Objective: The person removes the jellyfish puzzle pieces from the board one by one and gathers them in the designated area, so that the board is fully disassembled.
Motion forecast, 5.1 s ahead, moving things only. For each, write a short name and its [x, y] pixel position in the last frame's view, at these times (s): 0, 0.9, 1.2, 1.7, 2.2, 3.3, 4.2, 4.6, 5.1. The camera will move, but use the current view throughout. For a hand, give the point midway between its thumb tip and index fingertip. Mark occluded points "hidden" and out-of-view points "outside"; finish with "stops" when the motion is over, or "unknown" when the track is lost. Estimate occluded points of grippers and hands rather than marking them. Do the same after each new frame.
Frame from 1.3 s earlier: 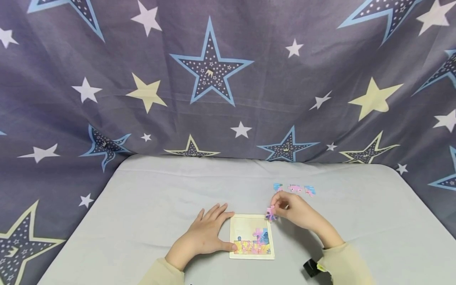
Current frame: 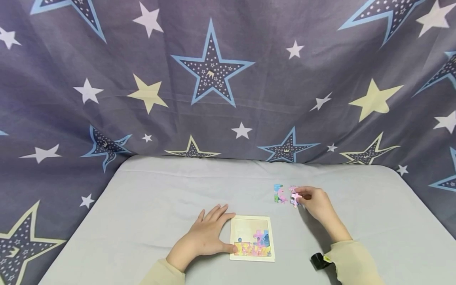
pink and blue puzzle piece: [262, 237] [262, 237] [262, 237] [262, 237] [261, 236] [263, 234] [289, 209] [303, 201] [311, 198]
right hand: [291, 195] [272, 202] [262, 215] [255, 233] [257, 235] [257, 234] [280, 210] [294, 202] [303, 198]

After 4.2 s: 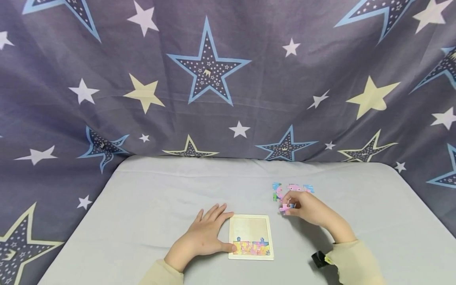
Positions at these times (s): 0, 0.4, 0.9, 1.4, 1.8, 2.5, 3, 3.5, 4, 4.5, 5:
pink and blue puzzle piece: [287, 208] [301, 200] [310, 197] stops
right hand: [279, 209] [293, 201] [302, 197] [303, 197] [301, 196] [270, 203] [252, 218] [239, 236] [235, 244] stops

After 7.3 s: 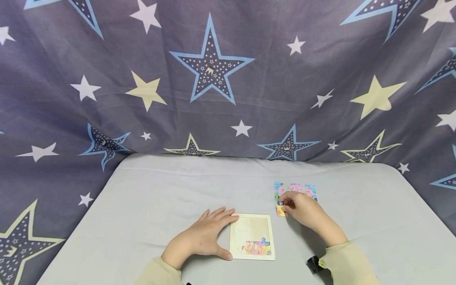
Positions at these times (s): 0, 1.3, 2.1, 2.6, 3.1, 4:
orange and pink puzzle piece: [252, 248] [252, 248] [251, 248] [252, 247] [250, 246] [268, 221]
right hand: [276, 205] [248, 236] [246, 248] [246, 247] [244, 245] [262, 220]

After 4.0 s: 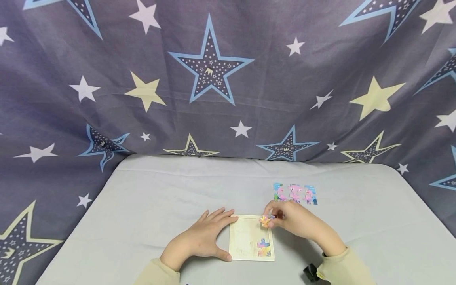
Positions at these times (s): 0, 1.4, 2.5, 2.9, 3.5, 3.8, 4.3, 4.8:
orange and pink puzzle piece: [267, 222] [296, 210] hidden hidden [296, 212] stops
right hand: [262, 221] [291, 210] [282, 210] [264, 223] [257, 244] stops

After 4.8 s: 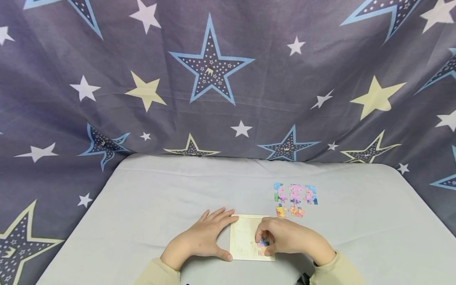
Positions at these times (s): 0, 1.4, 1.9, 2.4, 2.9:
multicolored corner puzzle piece: [264, 247] [279, 225] [291, 214] [306, 207] [312, 210]
right hand: [257, 248] [271, 221] [284, 212] [298, 205] [304, 206]

